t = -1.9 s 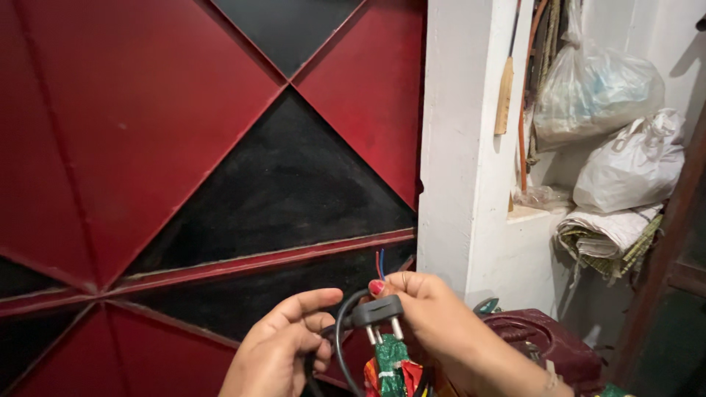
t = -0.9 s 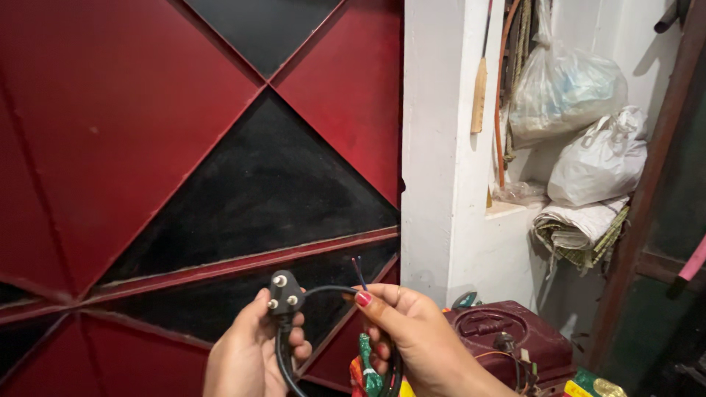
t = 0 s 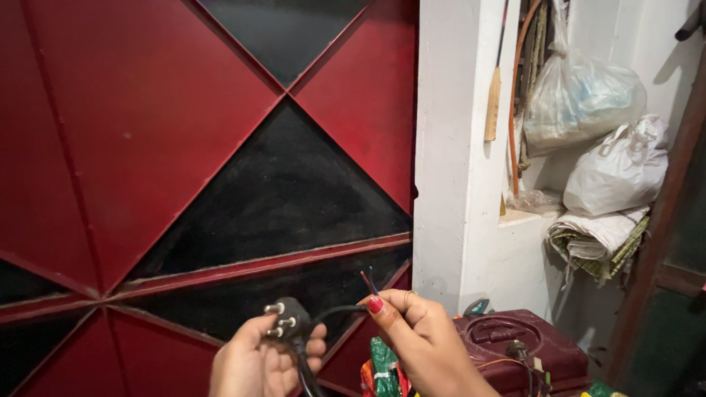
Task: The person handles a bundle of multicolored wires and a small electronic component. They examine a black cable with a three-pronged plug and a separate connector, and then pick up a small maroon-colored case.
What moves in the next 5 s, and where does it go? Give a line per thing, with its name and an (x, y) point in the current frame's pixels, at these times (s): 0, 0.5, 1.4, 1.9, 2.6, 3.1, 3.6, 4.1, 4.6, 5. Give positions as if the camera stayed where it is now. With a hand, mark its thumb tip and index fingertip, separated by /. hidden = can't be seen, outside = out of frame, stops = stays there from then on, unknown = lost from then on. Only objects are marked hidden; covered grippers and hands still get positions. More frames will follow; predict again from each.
black cable with three-pin plug: (309, 333) (320, 342) (402, 369) outside outside outside outside hidden hidden hidden
left hand: (268, 309)/(303, 314) (292, 313)/(314, 325) (391, 369)/(341, 311) outside/(473, 375) outside outside outside unknown
right hand: (375, 303)/(365, 311) (371, 306)/(361, 319) (426, 315)/(408, 326) (506, 332)/(481, 345) outside outside outside unknown

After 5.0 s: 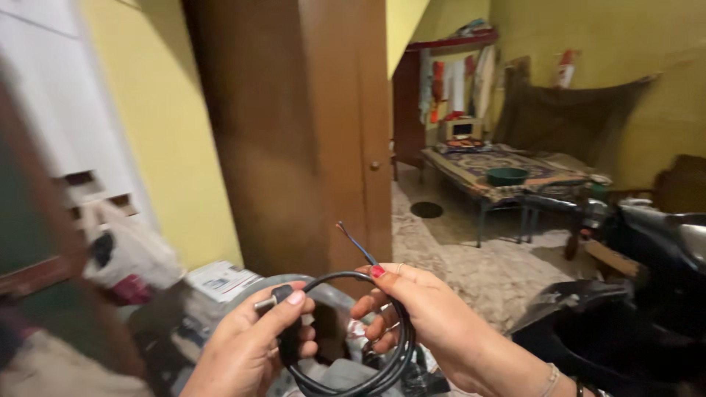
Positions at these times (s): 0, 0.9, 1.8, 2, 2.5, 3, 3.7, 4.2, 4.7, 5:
black cable with three-pin plug: (344, 329) (407, 224) (461, 170) (469, 165) (471, 158) (472, 155) (471, 150) (470, 145) (481, 137) (483, 135)
left hand: (292, 295)/(302, 293) (388, 209)/(387, 213) (441, 161)/(441, 167) (453, 154)/(451, 162) (464, 148)/(463, 153) (464, 139)/(467, 145) (464, 140)/(464, 142) (460, 136)/(459, 140) (472, 133)/(470, 137) (477, 133)/(476, 134)
right hand: (376, 266)/(362, 284) (429, 211)/(422, 214) (475, 140)/(465, 147) (485, 136)/(478, 144) (483, 141)/(482, 145) (481, 151)/(482, 155) (483, 136)/(482, 138) (500, 127)/(498, 127) (501, 119)/(495, 124) (491, 128)/(488, 130)

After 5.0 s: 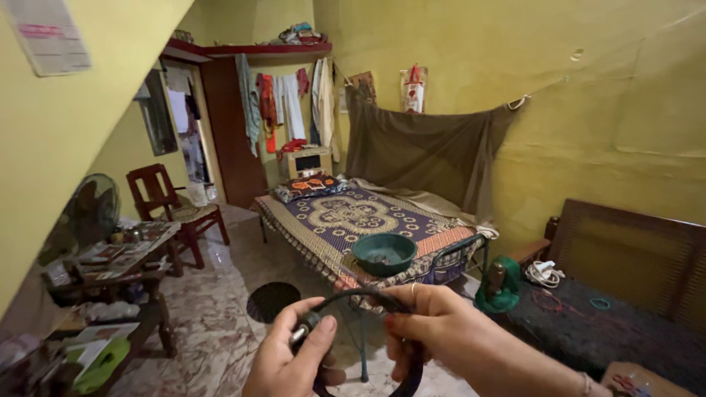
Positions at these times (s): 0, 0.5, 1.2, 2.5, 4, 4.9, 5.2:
black cable with three-pin plug: (355, 331) (353, 255) (369, 209) (386, 221) hidden hidden hidden
left hand: (330, 317)/(327, 301) (342, 258)/(307, 212) (352, 201)/(352, 206) (377, 220)/(375, 224) (478, 179)/(489, 180) outside outside
right hand: (384, 319)/(372, 319) (370, 244)/(365, 246) (379, 190)/(373, 194) (399, 210)/(396, 216) (482, 195)/(492, 194) outside unknown

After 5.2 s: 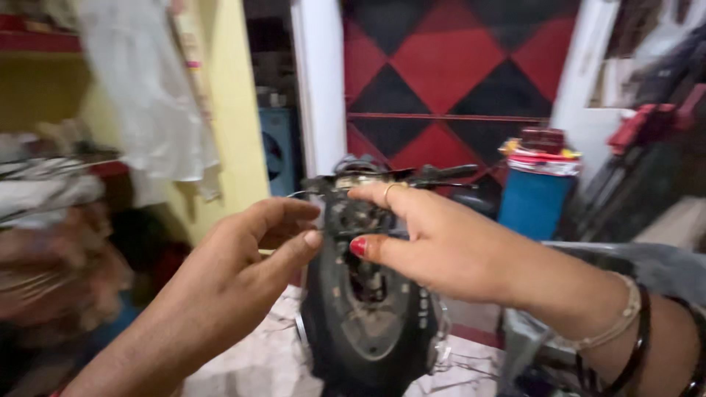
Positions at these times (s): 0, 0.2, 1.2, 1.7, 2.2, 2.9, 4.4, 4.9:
left hand: (319, 238)/(328, 223) (391, 200)/(389, 181) (501, 131)/(490, 128) (476, 119)/(471, 119) (486, 115)/(479, 107) (537, 85)/(531, 80) (521, 83)/(520, 79) (527, 92)/(527, 88)
right hand: (357, 247)/(349, 198) (424, 210)/(422, 176) (524, 138)/(518, 123) (506, 112)/(506, 100) (520, 84)/(515, 78) (571, 85)/(566, 76) (536, 94)/(536, 88) (536, 122)/(536, 120)

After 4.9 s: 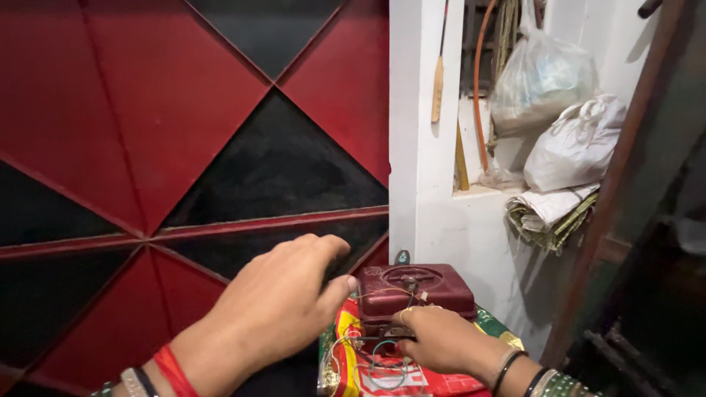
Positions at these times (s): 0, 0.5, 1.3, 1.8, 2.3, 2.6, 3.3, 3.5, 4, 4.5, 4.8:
black-sleeved wire harness with connectors and switch: (411, 296) (416, 291) (392, 257) (394, 221) (387, 220) (385, 214) (384, 207) (390, 213) (391, 216) (402, 227) (410, 234)
left hand: (350, 282)/(343, 250) (351, 245)/(352, 237) (363, 233)/(369, 225) (368, 221)/(375, 220) (361, 209)/(368, 217) (358, 205)/(365, 212) (348, 207)/(361, 211) (356, 214)/(371, 223) (356, 217)/(369, 222) (370, 219)/(386, 223) (384, 238)/(395, 243)
right hand: (401, 349)/(395, 326) (398, 337)/(397, 324) (415, 256)/(410, 247) (408, 216)/(404, 218) (401, 215)/(398, 216) (400, 209)/(390, 210) (372, 230)/(379, 228) (371, 235)/(380, 231) (383, 239)/(379, 241) (374, 274)/(369, 265) (389, 274)/(380, 267)

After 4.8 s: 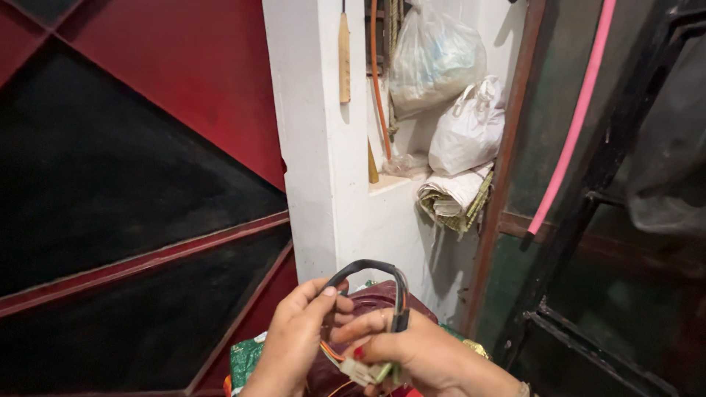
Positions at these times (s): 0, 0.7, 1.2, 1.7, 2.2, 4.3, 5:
black-sleeved wire harness with connectors and switch: (370, 276) (368, 271) (388, 302) (361, 320) (367, 355) (358, 347) (357, 336)
left hand: (331, 290)/(345, 290) (327, 306)/(323, 303) (342, 312)/(334, 293) (332, 304)/(329, 285) (343, 320)/(344, 308) (350, 352)/(365, 334) (338, 338)/(354, 319)
right hand: (362, 355)/(339, 343) (409, 290)/(386, 299) (430, 287)/(398, 278) (398, 310)/(379, 301) (403, 337)/(373, 340) unknown

